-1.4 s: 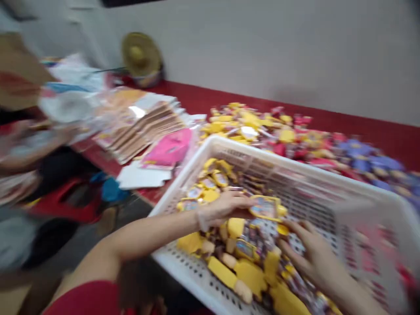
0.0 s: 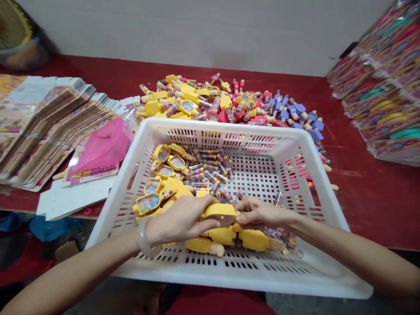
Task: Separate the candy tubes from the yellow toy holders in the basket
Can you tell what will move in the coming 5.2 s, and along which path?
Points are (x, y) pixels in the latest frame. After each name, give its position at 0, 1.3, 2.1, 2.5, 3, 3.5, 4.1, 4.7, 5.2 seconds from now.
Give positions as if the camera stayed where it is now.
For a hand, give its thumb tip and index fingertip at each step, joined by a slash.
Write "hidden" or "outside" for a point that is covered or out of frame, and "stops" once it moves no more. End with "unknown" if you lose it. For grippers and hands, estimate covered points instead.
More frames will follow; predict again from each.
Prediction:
yellow toy holder: (219, 214) hidden (226, 102) stops
yellow toy holder: hidden (203, 199) (216, 201) (216, 210) (216, 230) (208, 188) hidden hidden hidden
yellow toy holder: hidden (185, 195) (185, 195) (185, 195) (185, 195) hidden hidden (215, 189) (218, 195)
clear candy tube: hidden hidden (237, 191) (239, 207) (236, 231) (229, 185) hidden hidden hidden
clear candy tube: hidden hidden hidden hidden hidden hidden (243, 185) (234, 196) (237, 200)
right hand: (235, 223)/(238, 231) (240, 189)/(244, 190) (240, 198)/(246, 187) (235, 210)/(228, 204) (239, 239)/(234, 228) (250, 176)/(249, 180) (247, 191)/(243, 184) (239, 202)/(233, 188) (242, 210)/(235, 192)

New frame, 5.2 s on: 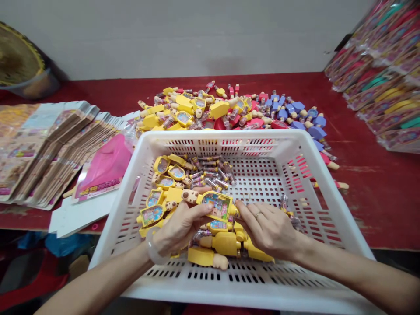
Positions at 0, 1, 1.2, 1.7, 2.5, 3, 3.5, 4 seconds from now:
yellow toy holder: (216, 206) (213, 205) (212, 194) hidden hidden hidden hidden hidden
yellow toy holder: hidden hidden hidden (177, 204) (224, 199) (223, 219) (225, 241) (226, 243)
clear candy tube: (236, 210) (241, 217) (238, 204) hidden hidden hidden hidden hidden
clear candy tube: hidden hidden hidden (231, 199) (243, 196) (240, 215) (243, 239) (243, 239)
left hand: (213, 206)/(212, 193) (212, 206)/(212, 185) (209, 197)/(213, 190) (204, 140)/(206, 129) (213, 203)/(214, 192) (225, 231)/(217, 223) (231, 231)/(234, 254) (237, 241)/(235, 259)
right hand: (242, 220)/(233, 201) (238, 206)/(244, 224) (235, 212)/(236, 210) (232, 205)/(228, 201) (238, 204)/(234, 198) (243, 213)/(242, 214) (243, 225)/(243, 228) (244, 232)/(243, 232)

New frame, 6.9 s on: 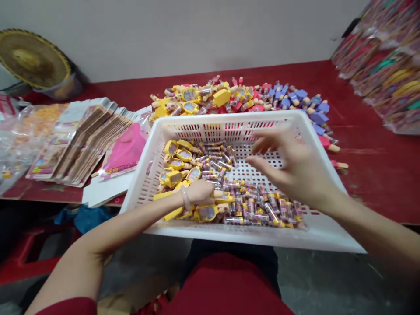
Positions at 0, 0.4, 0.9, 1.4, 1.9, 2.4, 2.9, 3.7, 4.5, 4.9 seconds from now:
yellow toy holder: hidden (220, 159) (229, 175) (232, 178) (226, 175) (232, 183) (228, 186) (221, 172) (195, 98) (195, 98)
yellow toy holder: (206, 190) (206, 190) (206, 190) (206, 190) (206, 190) (206, 190) (206, 190) (206, 190) (221, 179) (224, 193)
clear candy tube: hidden (244, 177) (246, 180) (249, 180) (246, 179) (250, 187) (242, 185) (242, 173) hidden hidden
clear candy tube: hidden hidden hidden hidden hidden hidden hidden hidden (243, 178) (241, 192)
left hand: (213, 198)/(211, 192) (211, 152)/(214, 160) (225, 170)/(225, 170) (227, 175)/(227, 178) (223, 177)/(220, 172) (231, 184)/(231, 183) (226, 190)/(222, 196) (218, 180)/(213, 178) (222, 177)/(220, 175) (229, 188)/(224, 195)
right hand: (250, 163)/(245, 153) (242, 179)/(242, 176) (246, 180)/(246, 179) (252, 181)/(249, 183) (249, 187)/(247, 185) (250, 193)/(249, 194) (247, 187)/(244, 186) (244, 179)/(242, 168) (243, 182)/(242, 178) (244, 187)/(242, 189)

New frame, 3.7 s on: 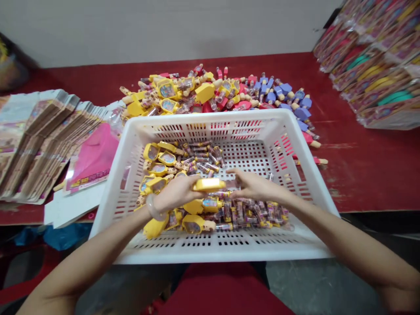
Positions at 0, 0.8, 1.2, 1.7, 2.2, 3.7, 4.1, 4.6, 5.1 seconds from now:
yellow toy holder: (208, 185) (174, 104) stops
yellow toy holder: (193, 207) (208, 195) (211, 210) (208, 200) (226, 242) (219, 234) (223, 235) (214, 215) (216, 211)
clear candy tube: hidden (232, 188) (230, 205) (233, 199) (227, 211) (233, 214) (233, 212) stops
left hand: (205, 194)/(200, 191) (210, 196)/(207, 189) (217, 209)/(212, 213) (214, 212)/(211, 198) (226, 255)/(235, 216) (222, 250)/(229, 211) (222, 247)/(229, 216) (220, 215)/(214, 220) (222, 220)/(214, 217)
right hand: (233, 189)/(230, 176) (232, 193)/(231, 189) (233, 200)/(231, 202) (231, 200)/(234, 201) (228, 208)/(228, 209) (225, 221)/(230, 224) (226, 218)/(233, 220) (234, 203)/(236, 208) (235, 212)/(235, 211)

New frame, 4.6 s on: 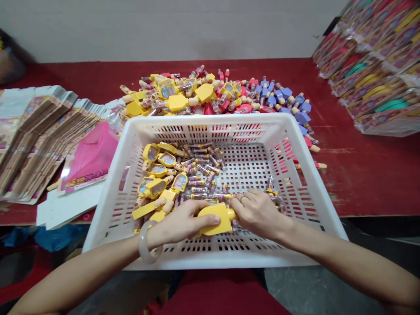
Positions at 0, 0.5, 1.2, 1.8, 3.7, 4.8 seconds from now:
yellow toy holder: (215, 219) (217, 214) (173, 78) hidden hidden hidden
yellow toy holder: (209, 206) (209, 206) (209, 206) (208, 195) hidden hidden
yellow toy holder: (195, 230) (195, 230) (195, 230) (195, 230) (195, 233) (220, 200)
right hand: (235, 207)/(237, 211) (236, 215)/(235, 213) (224, 201)/(227, 199) (234, 192)/(232, 186) (232, 215)/(224, 212) (237, 195)/(237, 194)

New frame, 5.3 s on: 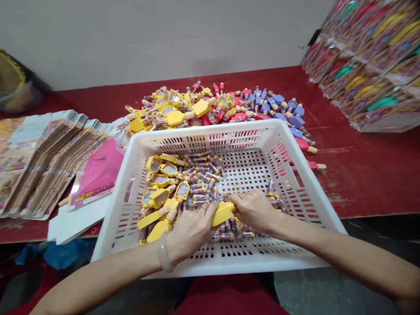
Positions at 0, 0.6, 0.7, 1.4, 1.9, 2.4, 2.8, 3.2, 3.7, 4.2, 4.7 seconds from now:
yellow toy holder: (222, 214) (218, 224) (216, 223) (217, 215) (174, 101) stops
yellow toy holder: (182, 191) (182, 191) (182, 191) (182, 191) (182, 191) (188, 190) (200, 197) (200, 201) (205, 210) (209, 216) (211, 212)
clear candy tube: (235, 206) (233, 221) (232, 219) (231, 214) hidden hidden hidden hidden hidden hidden hidden
clear candy tube: hidden hidden hidden hidden hidden hidden (215, 193) (219, 201) (222, 211) (222, 218) (225, 211)
clear candy tube: hidden hidden hidden hidden hidden (227, 195) (224, 193) (233, 207) (232, 224) (233, 221) (234, 209)
left hand: (214, 219)/(216, 206) (228, 231)/(223, 234) (227, 229)/(224, 236) (206, 214)/(219, 204) (182, 155)/(180, 148) (188, 187)/(193, 180) (206, 207)/(201, 197) (206, 209)/(199, 206) (211, 222)/(206, 215) (211, 227)/(211, 219) (211, 219)/(213, 208)
right hand: (237, 205)/(236, 205) (235, 217)/(234, 217) (235, 217)/(233, 217) (228, 222)/(228, 214) (240, 198)/(235, 197) (225, 201)/(230, 196) (223, 201)/(219, 193) (229, 208)/(221, 200) (239, 216)/(222, 210) (231, 222)/(226, 220) (231, 213)/(226, 210)

